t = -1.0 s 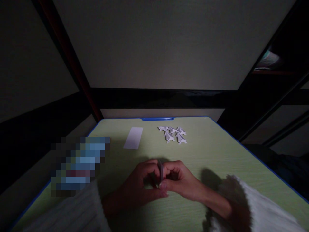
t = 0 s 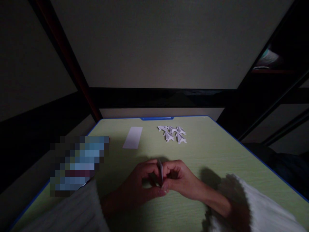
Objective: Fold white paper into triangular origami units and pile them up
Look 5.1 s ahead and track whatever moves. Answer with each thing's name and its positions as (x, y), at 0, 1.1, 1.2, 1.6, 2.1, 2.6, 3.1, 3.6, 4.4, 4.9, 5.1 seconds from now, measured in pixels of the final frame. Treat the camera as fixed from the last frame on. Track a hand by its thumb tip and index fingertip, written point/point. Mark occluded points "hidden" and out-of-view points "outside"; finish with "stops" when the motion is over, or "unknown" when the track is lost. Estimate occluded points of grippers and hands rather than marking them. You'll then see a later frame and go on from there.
white paper sheet: (161, 172) (158, 158) (154, 156) (151, 160) (151, 161) (157, 179) (156, 179) (153, 177) (154, 173) stops
left hand: (168, 191)/(162, 189) (151, 155)/(150, 155) (144, 149)/(143, 149) (141, 148)/(140, 150) (144, 148)/(143, 152) (157, 164)/(159, 160) (157, 166)/(161, 156) (149, 163)/(160, 155) (153, 160)/(153, 161) (151, 159)/(152, 160) (156, 159)/(154, 168)
right hand: (160, 188)/(166, 184) (161, 170)/(161, 172) (161, 172)/(162, 174) (159, 177)/(159, 181) (168, 158)/(168, 167) (162, 157)/(169, 168) (165, 156)/(169, 170) (164, 157)/(169, 158) (163, 157)/(167, 165) (161, 159)/(166, 167) (161, 162)/(166, 168)

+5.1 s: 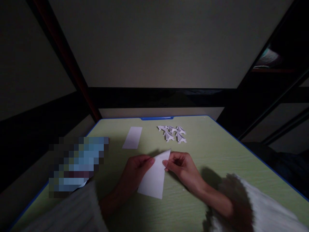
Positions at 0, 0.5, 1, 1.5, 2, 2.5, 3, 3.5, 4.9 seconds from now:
white paper sheet: (154, 175) (154, 176) (155, 178) (157, 179) (158, 180) (159, 181) (158, 191) (157, 191) (156, 196)
left hand: (156, 160)/(155, 169) (155, 160)/(155, 167) (156, 161)/(155, 170) (157, 163)/(155, 172) (158, 164)/(154, 175) (158, 165)/(155, 175) (163, 168)/(155, 181) (163, 168)/(161, 181) (164, 170)/(160, 185)
right hand: (161, 163)/(166, 168) (161, 164)/(167, 167) (166, 156)/(167, 149) (169, 155)/(167, 153) (171, 154)/(171, 154) (172, 155)/(173, 157) (164, 159)/(164, 164) (161, 163)/(166, 162) (162, 164)/(165, 164)

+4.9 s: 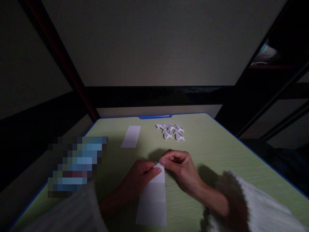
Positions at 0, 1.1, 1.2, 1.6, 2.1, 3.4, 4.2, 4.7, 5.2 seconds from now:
white paper sheet: (153, 193) (153, 195) (153, 196) (157, 197) (155, 197) (159, 185) (162, 193) (169, 178) (149, 175)
left hand: (162, 168)/(158, 183) (162, 168)/(156, 181) (162, 169)/(155, 181) (162, 168)/(154, 179) (162, 168)/(159, 181) (159, 164)/(150, 179) (158, 167)/(153, 178) (157, 167)/(156, 179) (153, 159)/(150, 167)
right hand: (159, 162)/(162, 162) (157, 160)/(161, 166) (157, 161)/(161, 166) (157, 161)/(162, 168) (156, 161)/(162, 167) (166, 151)/(171, 159) (159, 157)/(167, 165) (174, 145)/(179, 154) (162, 155)/(165, 161)

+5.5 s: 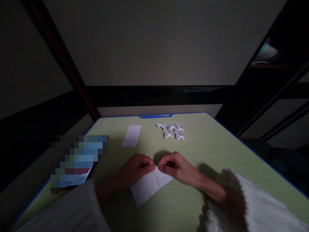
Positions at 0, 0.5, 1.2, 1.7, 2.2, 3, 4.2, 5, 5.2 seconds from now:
white paper sheet: (150, 183) (146, 179) (146, 185) (146, 193) (150, 186) (152, 186) (152, 180) (153, 176) (155, 176)
left hand: (155, 167)/(151, 175) (153, 162)/(146, 168) (154, 167)/(147, 174) (156, 175)/(149, 180) (157, 167)/(154, 176) (157, 172)/(157, 176) (153, 162)/(152, 173) (152, 160)/(148, 172) (151, 159)/(148, 170)
right hand: (158, 170)/(160, 175) (168, 164)/(169, 167) (170, 166)/(167, 163) (168, 187)/(160, 187) (162, 174)/(163, 177) (157, 167)/(163, 172) (159, 160)/(164, 168) stops

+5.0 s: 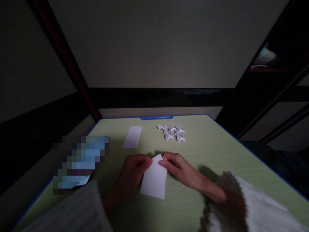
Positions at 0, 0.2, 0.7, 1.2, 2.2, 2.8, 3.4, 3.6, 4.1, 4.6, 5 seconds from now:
white paper sheet: (155, 177) (156, 177) (169, 189) (168, 194) (172, 175) (166, 176) (163, 172) (161, 168) (154, 149) (161, 159) (159, 163)
left hand: (153, 161)/(150, 173) (153, 160)/(150, 171) (159, 169)/(157, 180) (156, 168)/(150, 175) (155, 164)/(152, 173) (155, 161)/(151, 173) (153, 157)/(149, 168) (151, 154)/(148, 165) (144, 148)/(143, 154) (152, 155)/(152, 154) (153, 160)/(156, 156)
right hand: (159, 161)/(168, 170) (160, 159)/(168, 169) (159, 168)/(164, 178) (165, 171)/(170, 176) (167, 153)/(173, 161) (164, 155)/(174, 164) (165, 156)/(169, 162) (166, 156)/(166, 159) (159, 170)/(158, 165) (165, 152)/(168, 153) (163, 154)/(164, 157)

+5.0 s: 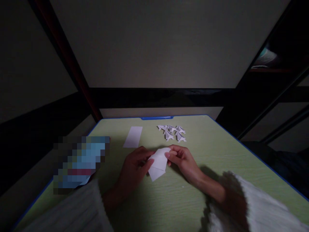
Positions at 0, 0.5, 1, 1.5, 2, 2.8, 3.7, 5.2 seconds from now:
white paper sheet: (159, 162) (160, 165) (159, 163) (160, 162) (160, 165) (160, 168) (158, 172) (163, 177)
left hand: (154, 160)/(157, 156) (155, 164)/(167, 161) (152, 163)/(161, 151) (160, 165)/(157, 161) (159, 161)/(158, 171) (159, 164)/(160, 172) (160, 163)/(158, 173) (163, 166)/(163, 174)
right hand: (164, 154)/(165, 157) (164, 155)/(172, 153) (161, 155)/(168, 163) (163, 153)/(166, 157) (162, 156)/(164, 158) (164, 153)/(163, 152) (162, 155)/(161, 155) (162, 157)/(164, 161)

